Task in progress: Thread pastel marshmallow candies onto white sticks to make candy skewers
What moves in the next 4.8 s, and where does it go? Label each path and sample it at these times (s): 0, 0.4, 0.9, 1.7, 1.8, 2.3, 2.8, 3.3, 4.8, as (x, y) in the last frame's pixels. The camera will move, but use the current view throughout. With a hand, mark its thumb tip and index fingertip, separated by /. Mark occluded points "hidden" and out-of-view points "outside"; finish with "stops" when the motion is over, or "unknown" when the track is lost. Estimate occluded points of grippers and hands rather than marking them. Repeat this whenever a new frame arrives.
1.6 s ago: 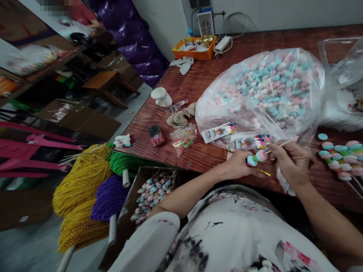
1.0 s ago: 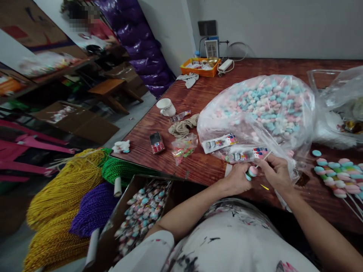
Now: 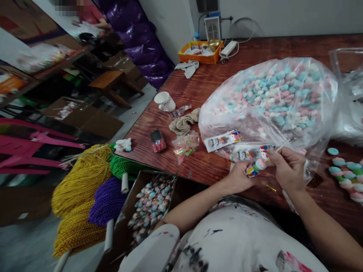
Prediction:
pastel marshmallow skewer: (258, 165) (252, 173) (255, 176) (249, 182) (250, 182) (245, 186) (240, 200) (239, 200) (248, 195)
printed clear candy wrapper: (253, 170) (250, 174) (254, 176) (248, 186) (248, 186) (243, 189) (235, 202) (233, 202) (245, 202)
left hand: (270, 187)/(264, 172) (263, 184)/(258, 174) (275, 191)/(270, 178) (254, 171)/(255, 165) (253, 172)/(257, 171) (255, 178)/(250, 186) (256, 193)/(247, 197) (253, 194)/(246, 197) (257, 187)/(257, 187)
right hand: (267, 152)/(271, 164) (255, 169)/(256, 174) (257, 171)/(258, 178) (254, 173)/(254, 177) (255, 173)/(255, 177) (257, 170)/(256, 174) (258, 183)/(254, 185) (257, 194)/(249, 191) (265, 189)/(268, 189)

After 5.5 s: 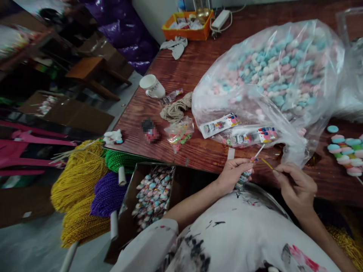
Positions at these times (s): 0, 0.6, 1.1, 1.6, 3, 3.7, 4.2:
pastel marshmallow skewer: (247, 173) (247, 172) (249, 175) (242, 198) (255, 149) (242, 153) (160, 185)
printed clear candy wrapper: (244, 177) (246, 174) (247, 177) (237, 197) (253, 149) (243, 149) (160, 185)
gold twist tie: (267, 164) (252, 161) (257, 167) (260, 187) hidden (240, 172) hidden
left hand: (255, 164)/(255, 169) (254, 165)/(251, 174) (260, 170)/(252, 177) (262, 203)/(255, 204) (246, 145)/(254, 139) (244, 151)/(247, 149) (160, 194)/(164, 189)
right hand: (272, 174)/(269, 173) (256, 167)/(255, 157) (256, 171)/(255, 173) (277, 202)/(261, 198) (262, 154)/(263, 158) (245, 173)/(244, 176) (235, 180)/(229, 180)

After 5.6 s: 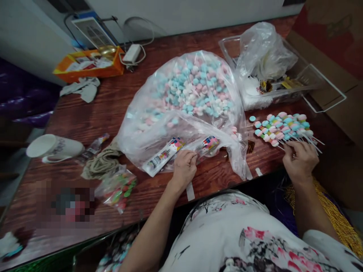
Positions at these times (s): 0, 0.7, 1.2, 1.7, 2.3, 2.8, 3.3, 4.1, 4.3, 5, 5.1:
pastel marshmallow skewer: hidden hidden (252, 141) (218, 154) (227, 161) (224, 166) (221, 169) (223, 171) (222, 171) (221, 173) (220, 174)
printed clear candy wrapper: (203, 148) (198, 152) (196, 160) (194, 161) (196, 162) (197, 163) (198, 164) (199, 167) (204, 170) (203, 175) (203, 175)
left hand: (196, 156)/(198, 156) (191, 154)/(192, 157) (191, 160)/(190, 162) (191, 161)/(191, 163) (194, 162)/(189, 164) (194, 165)/(189, 166) (192, 166)/(193, 169) (196, 171)/(196, 172) (198, 174)/(198, 175) (197, 176)/(199, 176) (198, 177)/(199, 177)
right hand: (285, 147)/(284, 144) (292, 141)/(295, 140) (269, 153)/(269, 149) (246, 159)/(239, 156) (254, 166)/(247, 165) (250, 168)/(243, 165) (247, 174)/(242, 171) (254, 174)/(245, 174) (253, 174)/(244, 174) stops

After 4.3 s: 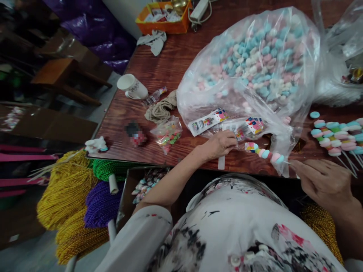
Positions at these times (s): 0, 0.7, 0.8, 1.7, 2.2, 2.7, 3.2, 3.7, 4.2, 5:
pastel marshmallow skewer: (263, 153) (262, 154) (260, 154) (249, 148) (248, 146) (244, 149) (244, 143) (244, 142) (235, 143) (237, 147)
printed clear candy wrapper: (242, 146) (241, 149) (240, 149) (238, 148) (235, 144) (236, 148) (240, 143) (240, 142) (232, 143) (237, 147)
left hand: (236, 146)/(234, 148) (236, 148)/(236, 149) (236, 149)/(235, 150) (251, 155)/(247, 144) (234, 145)/(237, 140) (243, 151)/(245, 147) (238, 146)/(241, 143) (243, 141)/(243, 139) (252, 147)/(253, 138) (249, 133)/(248, 143)
right hand: (301, 169)/(292, 164) (298, 167)/(289, 161) (297, 168)/(288, 163) (282, 153)/(272, 152) (282, 155)/(275, 155) (262, 152)/(259, 156) (271, 146)/(264, 147) (268, 146)/(264, 148) (261, 145)/(257, 148) unknown

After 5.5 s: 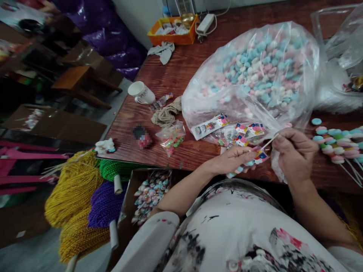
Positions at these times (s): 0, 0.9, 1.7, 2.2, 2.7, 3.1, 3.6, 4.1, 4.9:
pastel marshmallow skewer: (245, 165) (233, 171) (229, 161) (230, 159) (231, 157) (240, 163) (243, 165) (244, 166) (245, 159)
printed clear candy wrapper: (245, 165) (231, 173) (227, 163) (229, 161) (230, 159) (239, 165) (241, 167) (242, 168) (245, 160)
gold twist tie: hidden hidden hidden hidden hidden (257, 146) (261, 151) (255, 154) (247, 151)
left hand: (260, 151)/(255, 162) (254, 159)/(245, 165) (246, 154)/(245, 160) (248, 148)/(246, 152) (242, 145)/(238, 149) (252, 152)/(252, 156) (255, 157)/(255, 160) (256, 160)/(253, 164) (252, 155)/(249, 163)
right hand: (278, 138)/(274, 142) (256, 158)/(247, 154) (253, 151)/(243, 148) (257, 138)/(257, 143) (264, 150)/(259, 152) (271, 138)/(272, 139) (269, 147)/(270, 147) (261, 157)/(257, 159) (252, 157)/(254, 154)

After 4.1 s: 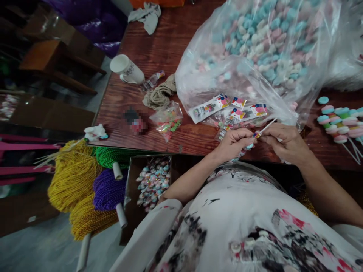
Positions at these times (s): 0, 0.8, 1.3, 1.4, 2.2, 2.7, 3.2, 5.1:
pastel marshmallow skewer: (246, 147) (246, 141) (250, 141) (251, 140) (248, 154) (238, 170) (237, 174) hidden
printed clear candy wrapper: (243, 150) (246, 142) (249, 142) (250, 141) (246, 155) (235, 169) (234, 172) hidden
gold twist tie: (257, 135) (249, 133) (256, 132) (258, 131) (256, 145) (254, 174) (255, 179) hidden
left hand: (260, 140)/(255, 145) (254, 136)/(250, 145) (260, 140)/(255, 148) (262, 139)/(255, 148) (255, 154)/(249, 159) (251, 184)/(249, 179) (248, 181)/(248, 178) unknown
right hand: (263, 138)/(258, 141) (254, 139)/(256, 136) (257, 146)/(258, 139) (258, 145)/(260, 139) (262, 155)/(257, 157) (258, 173)/(254, 175) (261, 180)/(255, 182) (234, 165)/(229, 167)

